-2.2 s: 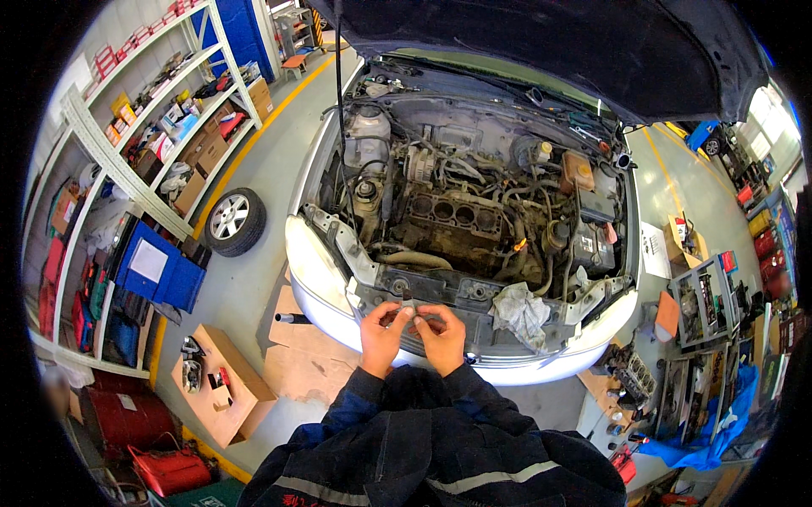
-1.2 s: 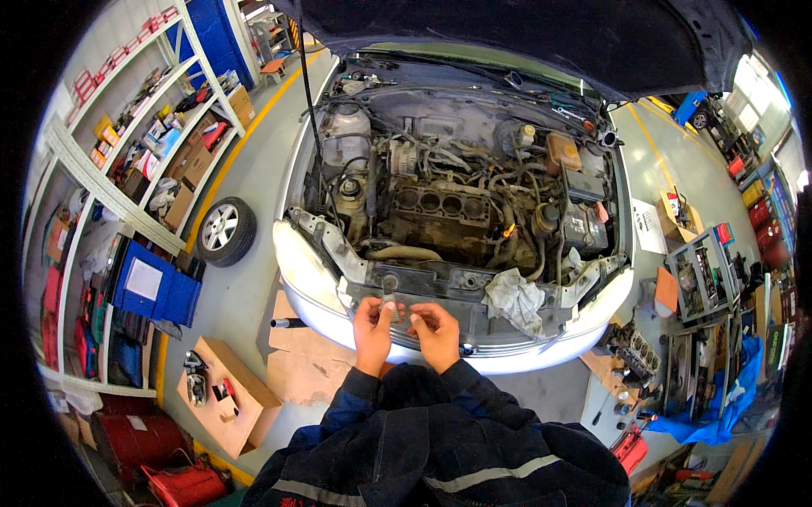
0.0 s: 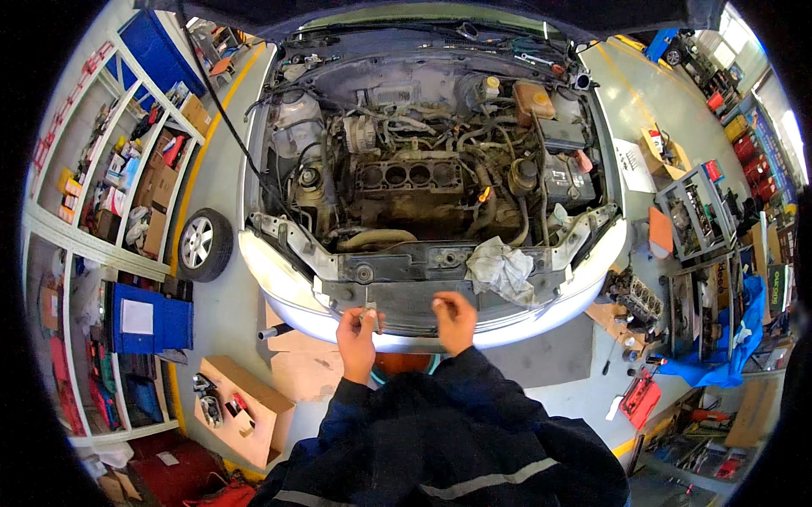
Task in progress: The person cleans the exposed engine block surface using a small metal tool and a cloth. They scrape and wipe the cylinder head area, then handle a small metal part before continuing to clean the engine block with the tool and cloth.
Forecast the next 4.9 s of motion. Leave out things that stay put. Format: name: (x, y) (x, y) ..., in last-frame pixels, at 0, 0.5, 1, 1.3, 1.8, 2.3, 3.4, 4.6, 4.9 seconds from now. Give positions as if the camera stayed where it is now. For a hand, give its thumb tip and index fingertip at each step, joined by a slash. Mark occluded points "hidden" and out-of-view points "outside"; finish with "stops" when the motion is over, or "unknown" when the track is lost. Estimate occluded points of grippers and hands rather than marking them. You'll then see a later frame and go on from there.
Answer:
small metal scraper blade with wrapped grip: (372, 311) (350, 256) (365, 184) (366, 181) (371, 180) stops
left hand: (371, 311)/(370, 312) (355, 258)/(353, 262) (362, 185)/(359, 183) (365, 178)/(366, 177) (367, 176)/(369, 175) stops
right hand: (438, 300)/(437, 296) (476, 234)/(481, 237) (486, 237)/(490, 238) stops

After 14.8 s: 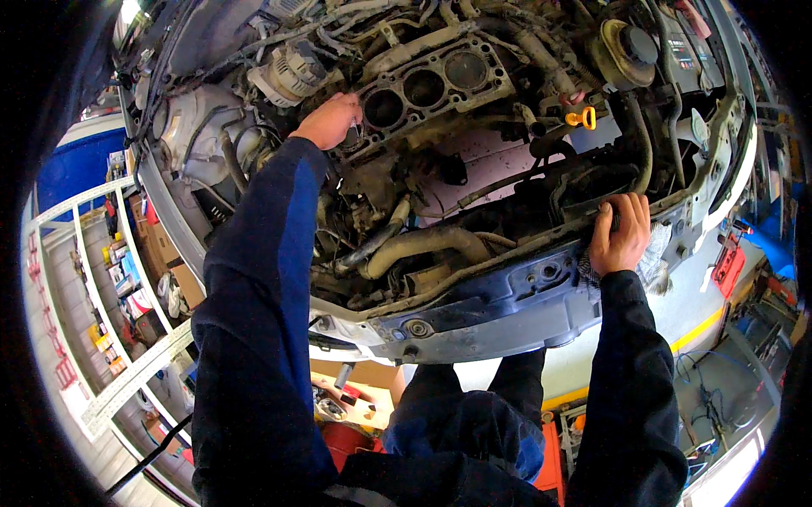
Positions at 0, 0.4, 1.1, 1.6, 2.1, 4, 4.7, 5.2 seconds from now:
small metal scraper blade with wrapped grip: (357, 125) (353, 126) (357, 130) (360, 123) (356, 127) (359, 129) (349, 119) (364, 153)
left hand: (341, 126)/(353, 124) (344, 124)/(352, 120) (341, 124)/(354, 123) (342, 125)/(356, 121) (341, 126)/(354, 123) (346, 128)/(354, 127) (338, 128)/(345, 115) (359, 155)/(354, 151)

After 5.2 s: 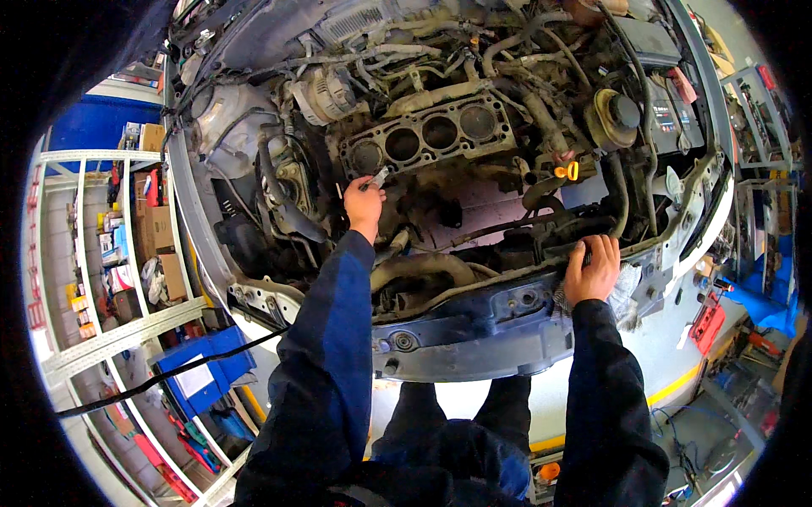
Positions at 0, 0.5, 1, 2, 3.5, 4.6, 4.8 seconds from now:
small metal scraper blade with wrapped grip: (377, 180) (417, 217) (423, 197) (373, 139) (362, 145) (363, 138) (365, 137)
left hand: (372, 181)/(368, 177) (423, 224)/(413, 220) (423, 213)/(415, 215) (447, 200)/(431, 202) (445, 212)/(437, 214) stops
right hand: (581, 243)/(584, 244) (583, 239)/(590, 241) (436, 206)/(431, 205) (371, 141)/(368, 139) (362, 148)/(358, 140) (364, 143)/(361, 135) (362, 141)/(360, 132)

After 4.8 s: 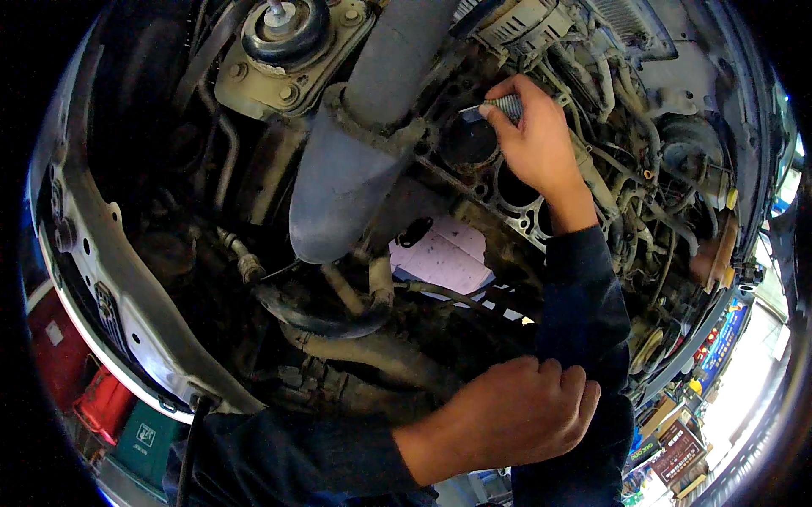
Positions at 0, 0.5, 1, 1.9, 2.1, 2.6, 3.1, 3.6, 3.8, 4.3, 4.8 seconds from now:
small metal scraper blade with wrapped grip: (494, 109) (498, 106) (505, 109) (503, 116) (519, 124) (506, 106) (513, 114) (505, 106) (506, 112) (509, 116) (499, 118)
right hand: (485, 107)/(496, 94) (488, 103)/(499, 92) (501, 107)/(510, 101) (505, 112)/(520, 108) (510, 117)/(522, 115) (500, 102)/(512, 95) (509, 110)/(519, 105) (497, 102)/(508, 93) (496, 107)/(506, 99) (502, 111)/(513, 107) (495, 115)/(506, 111)

